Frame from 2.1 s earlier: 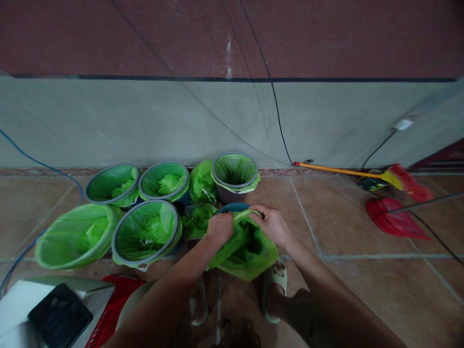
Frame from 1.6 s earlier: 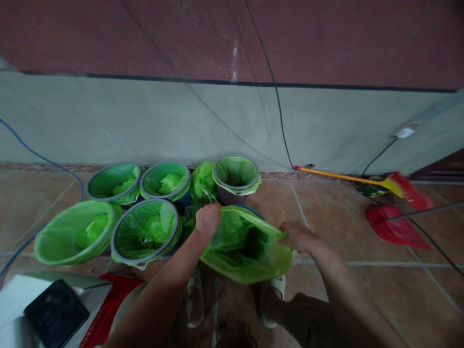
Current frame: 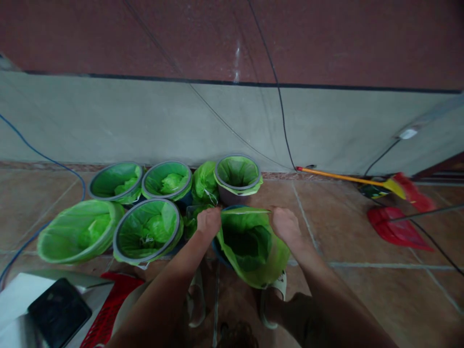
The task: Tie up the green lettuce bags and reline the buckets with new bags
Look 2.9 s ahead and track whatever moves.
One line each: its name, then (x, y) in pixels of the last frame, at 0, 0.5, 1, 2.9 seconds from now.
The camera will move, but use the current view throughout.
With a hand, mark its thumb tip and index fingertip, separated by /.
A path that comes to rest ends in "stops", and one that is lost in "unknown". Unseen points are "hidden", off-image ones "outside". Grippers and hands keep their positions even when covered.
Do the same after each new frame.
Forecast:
green plastic bin bag: (251, 246) (250, 248) (255, 256) (250, 239)
left hand: (217, 215)/(218, 217) (219, 213)/(219, 215) (238, 223)/(238, 226) (215, 225)/(216, 220)

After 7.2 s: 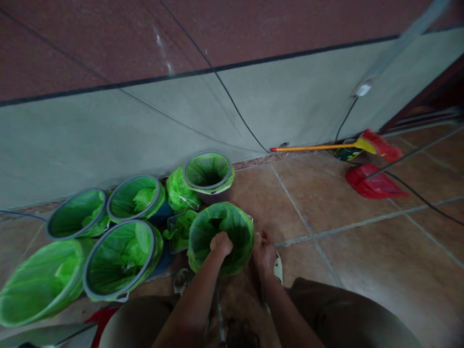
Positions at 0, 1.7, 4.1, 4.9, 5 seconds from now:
left hand: (230, 235)/(226, 233) (229, 225)/(228, 224) (217, 209)/(217, 207) (214, 198)/(214, 206) (216, 202)/(216, 207)
right hand: (257, 232)/(260, 231) (246, 224)/(249, 222) (233, 210)/(232, 211) (237, 197)/(236, 204) (234, 202)/(233, 209)

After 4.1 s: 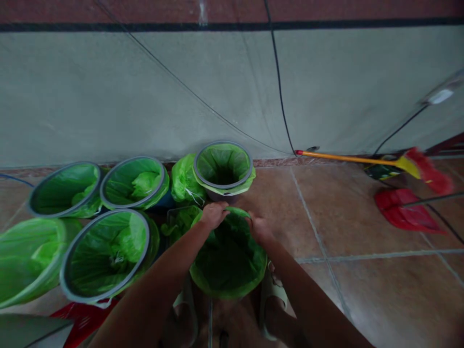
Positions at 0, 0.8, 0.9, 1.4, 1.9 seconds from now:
left hand: (229, 213)/(228, 210) (227, 199)/(225, 208) (228, 204)/(227, 210) (220, 223)/(220, 204) (233, 205)/(230, 209)
right hand: (247, 218)/(245, 218) (255, 204)/(251, 211) (251, 208)/(247, 216) (250, 218)/(251, 209) (238, 208)/(236, 210)

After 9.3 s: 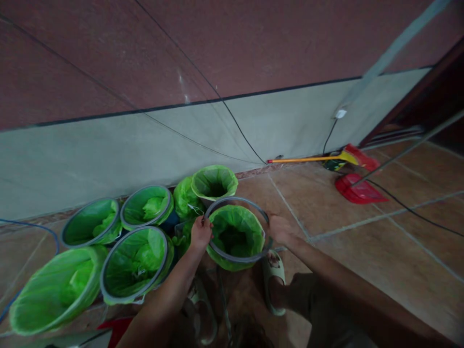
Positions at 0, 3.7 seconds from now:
left hand: (208, 219)/(210, 217) (211, 237)/(211, 236)
right hand: (265, 227)/(265, 219) (259, 231)/(263, 237)

